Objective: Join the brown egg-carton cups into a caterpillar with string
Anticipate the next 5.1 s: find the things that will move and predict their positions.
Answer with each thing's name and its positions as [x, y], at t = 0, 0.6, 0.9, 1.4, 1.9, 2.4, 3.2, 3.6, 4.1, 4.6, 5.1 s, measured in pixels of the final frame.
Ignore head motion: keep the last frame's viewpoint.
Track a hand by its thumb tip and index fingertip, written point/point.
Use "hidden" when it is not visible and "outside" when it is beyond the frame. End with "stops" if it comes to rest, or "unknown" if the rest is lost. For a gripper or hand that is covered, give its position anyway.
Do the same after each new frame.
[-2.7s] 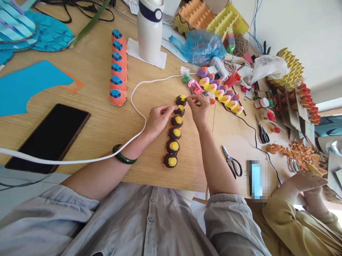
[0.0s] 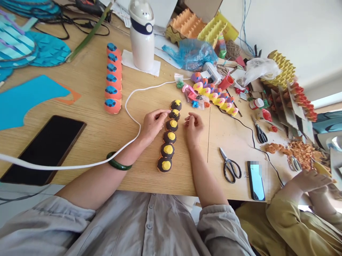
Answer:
brown egg-carton strip with yellow tops: [170, 133] [171, 129] [174, 129] [181, 132] stops
right hand: [191, 113]/[188, 114] [185, 116]/[183, 118] [186, 116]/[184, 117] [175, 122]/[174, 114] [175, 122]/[173, 120] [173, 123]/[173, 118] [175, 121]/[173, 121] [176, 121]/[174, 120] [175, 122]/[174, 121] [178, 119]/[176, 120] [188, 114]/[182, 120]

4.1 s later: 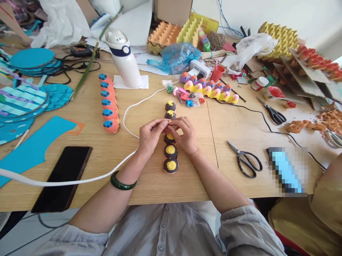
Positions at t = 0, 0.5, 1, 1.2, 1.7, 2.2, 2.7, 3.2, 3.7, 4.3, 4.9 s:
left hand: [168, 120]/[169, 120] [162, 117]/[162, 116] [162, 123]/[163, 119] [161, 122]/[163, 119] [167, 122]/[169, 118] [170, 124]/[171, 124] [168, 123]/[170, 120] [168, 123]/[170, 121] [171, 125]/[172, 120] [171, 125]/[170, 119] [170, 123]/[168, 122]
right hand: [168, 126]/[167, 125] [170, 122]/[170, 124] [178, 115]/[177, 122] [178, 115]/[177, 121] [178, 115]/[175, 125] [172, 119]/[171, 131] [172, 120]/[173, 123] [172, 120]/[170, 122] [170, 121]/[170, 125] [169, 122]/[170, 127] [174, 118]/[171, 126]

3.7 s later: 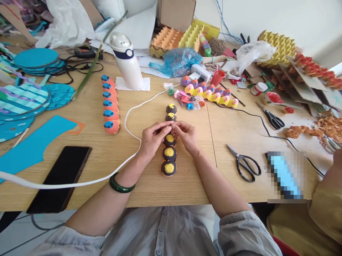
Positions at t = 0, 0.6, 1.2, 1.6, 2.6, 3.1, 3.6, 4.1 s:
left hand: [172, 127]/[173, 123] [171, 127]/[171, 121] [171, 126]/[168, 124] [171, 125]/[168, 127] [169, 125]/[166, 130] [171, 125]/[168, 131] [171, 125]/[167, 134] [172, 125]/[169, 132]

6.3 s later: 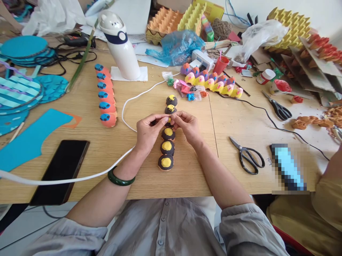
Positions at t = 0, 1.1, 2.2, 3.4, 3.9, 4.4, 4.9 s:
left hand: [169, 118]/[170, 116] [167, 117]/[167, 117] [163, 113]/[162, 114] [169, 116]/[168, 124] [170, 116]/[168, 121] [171, 118]/[170, 118] [168, 115]/[164, 126]
right hand: [171, 114]/[171, 119] [172, 113]/[170, 119] [164, 127]/[159, 109] [169, 113]/[170, 117] [170, 112]/[169, 118] stops

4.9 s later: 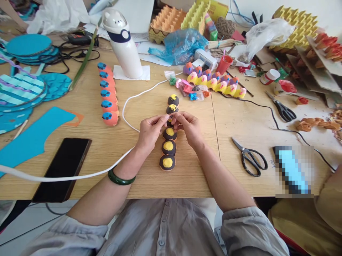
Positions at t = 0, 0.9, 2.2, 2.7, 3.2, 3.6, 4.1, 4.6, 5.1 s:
left hand: [171, 114]/[166, 125] [173, 116]/[170, 121] [171, 118]/[171, 118] [166, 115]/[169, 114] [171, 121]/[171, 114] stops
right hand: [174, 111]/[172, 118] [172, 113]/[171, 116] [172, 111]/[174, 118] [174, 112]/[177, 117] [175, 116]/[179, 120] [174, 118]/[176, 121] [172, 117]/[176, 119] [172, 114]/[176, 118] [183, 121]/[176, 120]

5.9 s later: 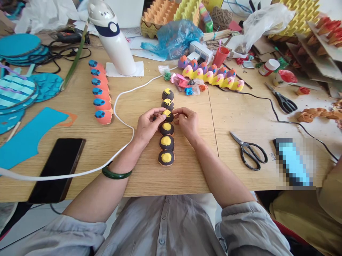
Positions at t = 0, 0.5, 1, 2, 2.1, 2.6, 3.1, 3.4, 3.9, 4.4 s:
left hand: [168, 115]/[167, 110] [158, 114]/[161, 100] [163, 114]/[166, 101] [164, 109]/[166, 108] [163, 109]/[166, 108] [164, 109]/[166, 110] [163, 109]/[164, 109] [159, 108]/[160, 107] [160, 115]/[164, 110] [168, 111]/[169, 119]
right hand: [180, 116]/[172, 113] [183, 109]/[176, 107] [165, 113]/[163, 113] [165, 114]/[162, 112] [163, 115]/[162, 112] [165, 113]/[164, 114] [167, 111]/[166, 115] [176, 100]/[172, 108] [176, 101]/[171, 111] [169, 106]/[164, 111]

